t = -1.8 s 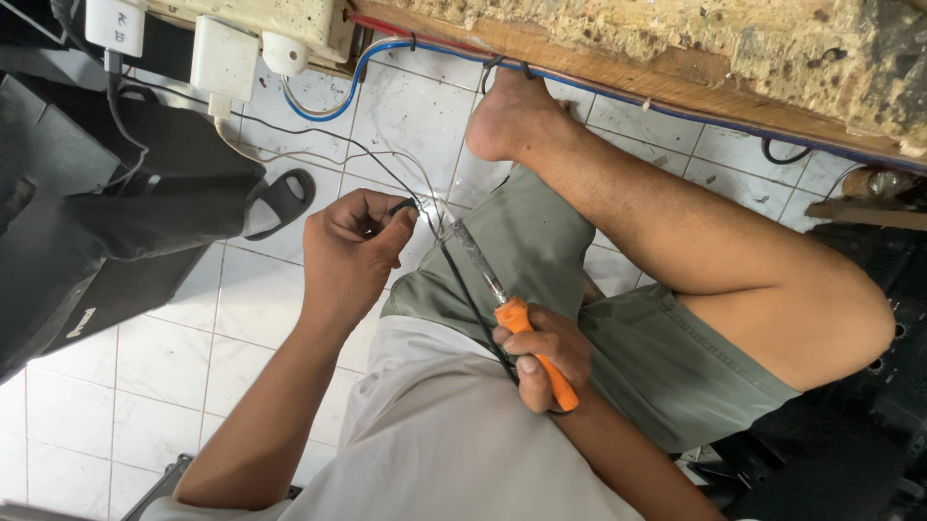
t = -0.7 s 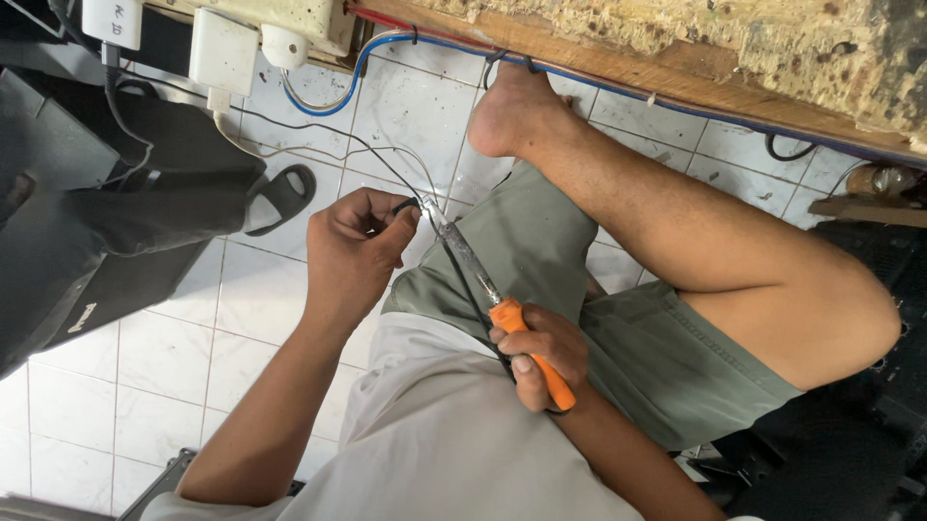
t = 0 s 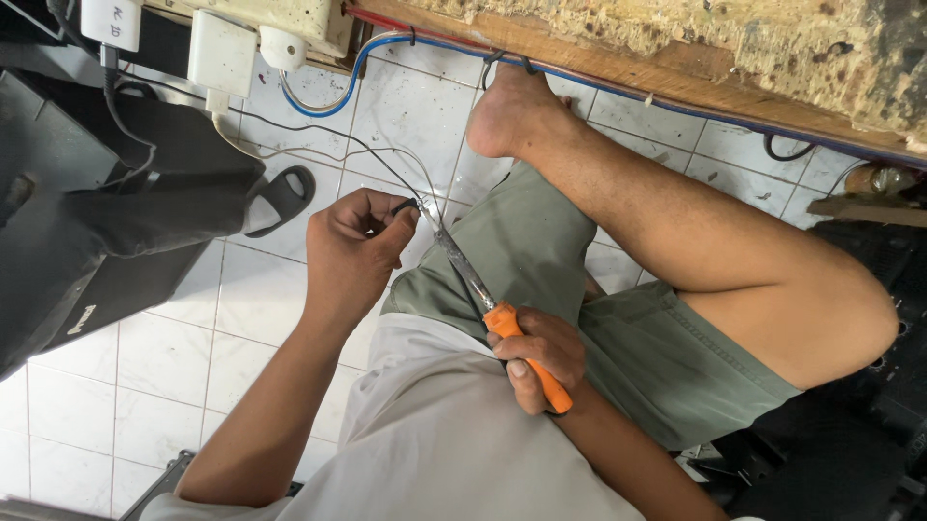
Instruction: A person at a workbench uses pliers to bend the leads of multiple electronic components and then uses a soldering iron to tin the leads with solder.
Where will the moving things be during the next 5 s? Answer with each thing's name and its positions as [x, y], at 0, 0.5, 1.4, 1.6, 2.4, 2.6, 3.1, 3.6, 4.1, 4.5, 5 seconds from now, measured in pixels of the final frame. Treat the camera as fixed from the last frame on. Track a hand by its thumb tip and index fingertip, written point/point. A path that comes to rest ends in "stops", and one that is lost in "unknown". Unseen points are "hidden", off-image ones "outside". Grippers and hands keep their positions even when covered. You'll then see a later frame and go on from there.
orange-handled soldering iron: [498, 316] [500, 314] [497, 300] [507, 310] [513, 310] [541, 302] [621, 305] [664, 300] [684, 306] [797, 298] [797, 290]
black transistor: [404, 205] [408, 206] [407, 208] [410, 204] [419, 211] [420, 206] outside hidden hidden hidden hidden
black transistor: hidden hidden hidden hidden hidden hidden hidden outside outside [838, 74] [699, 311]
left hand: [413, 214]/[410, 217] [415, 214]/[411, 219] [416, 216]/[411, 219] [415, 213]/[409, 216] [420, 220]/[416, 222] [422, 215]/[418, 217] outside outside outside [820, 109]/[815, 100] [694, 330]/[699, 296]
right hand: [516, 359]/[497, 355] [516, 356]/[495, 349] [516, 344]/[490, 334] [524, 355]/[502, 345] [531, 352]/[510, 346] [556, 352]/[532, 339] [612, 371]/[607, 350] [657, 370]/[641, 345] [673, 364]/[665, 347] [727, 364]/[748, 347] [691, 335]/[743, 375]

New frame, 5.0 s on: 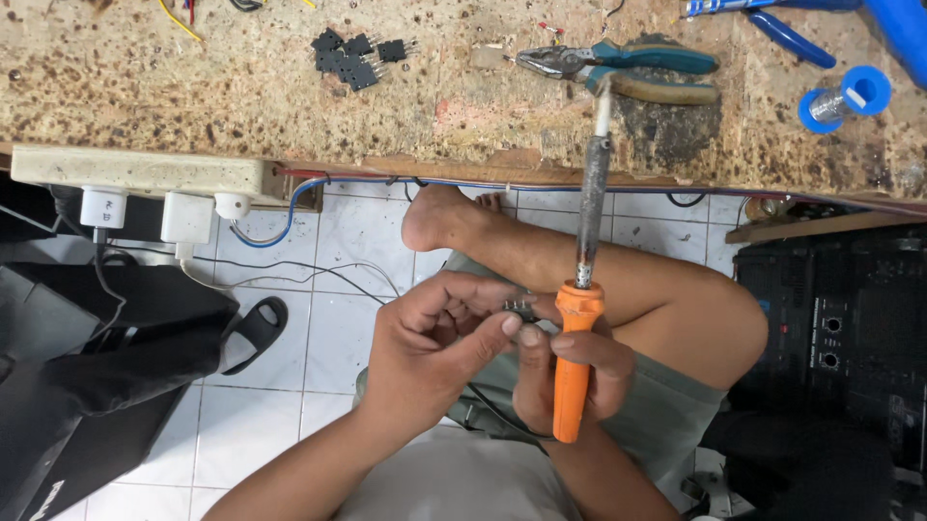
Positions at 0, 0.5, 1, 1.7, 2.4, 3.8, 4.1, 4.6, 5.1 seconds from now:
orange-handled soldering iron: [582, 282] [558, 297] [540, 294] [562, 308] [571, 295] [577, 309] [580, 304] [570, 304] [574, 310]
black transistor: [519, 310] [505, 344] [501, 346] [453, 328] hidden hidden hidden hidden hidden
black transistor: outside outside outside outside outside [520, 342] stops
left hand: [515, 322]/[512, 298] [505, 354]/[493, 350] [502, 352]/[477, 354] [460, 330]/[461, 332] outside [499, 331]/[505, 350] [498, 337]/[499, 326] [485, 335]/[491, 326] [502, 343]/[495, 344]
right hand: [534, 333]/[567, 349] [528, 357]/[558, 369] [518, 353]/[548, 368] [535, 367]/[563, 368] [549, 358]/[569, 358] [531, 363]/[577, 372] [531, 351]/[573, 363] [522, 355]/[567, 366] [530, 355]/[564, 375]

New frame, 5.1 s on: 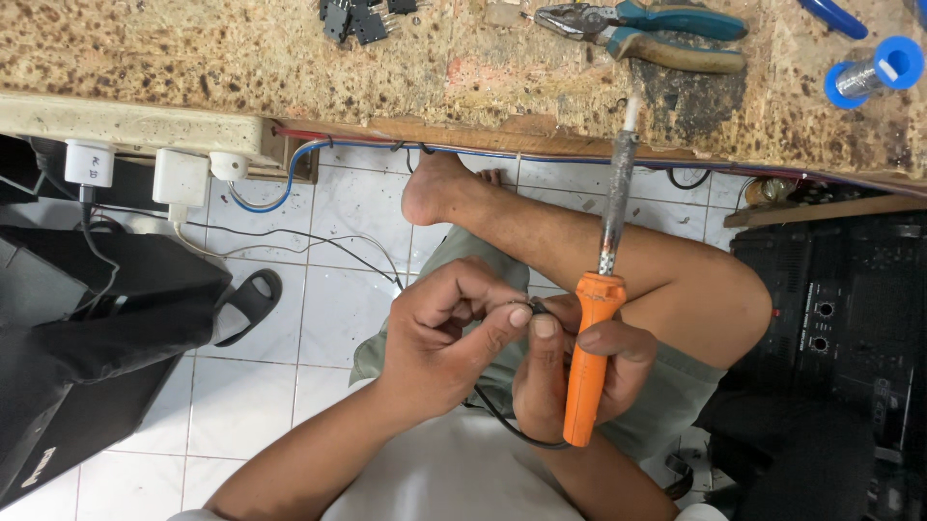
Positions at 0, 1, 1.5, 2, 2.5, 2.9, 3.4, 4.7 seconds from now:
orange-handled soldering iron: [603, 278] [260, 130] outside outside outside outside outside hidden
teal-handled pliers: [639, 30] [639, 30] [639, 30] [639, 30] [669, 18] [527, 266] [510, 309] [491, 315]
black transistor: [536, 307] hidden hidden hidden [350, 198] [409, 264] [430, 311] [424, 303]
left hand: [521, 312]/[513, 313] [299, 232]/[320, 248] outside outside [316, 191]/[323, 166] [411, 270]/[410, 251] [442, 314]/[444, 292] [435, 309]/[440, 292]
right hand: [550, 324]/[586, 345] [409, 295]/[356, 260] [447, 314]/[426, 276] [600, 70]/[632, 1] [683, 42]/outside [504, 283]/[503, 275] [521, 293]/[507, 273] [469, 310]/[469, 277]

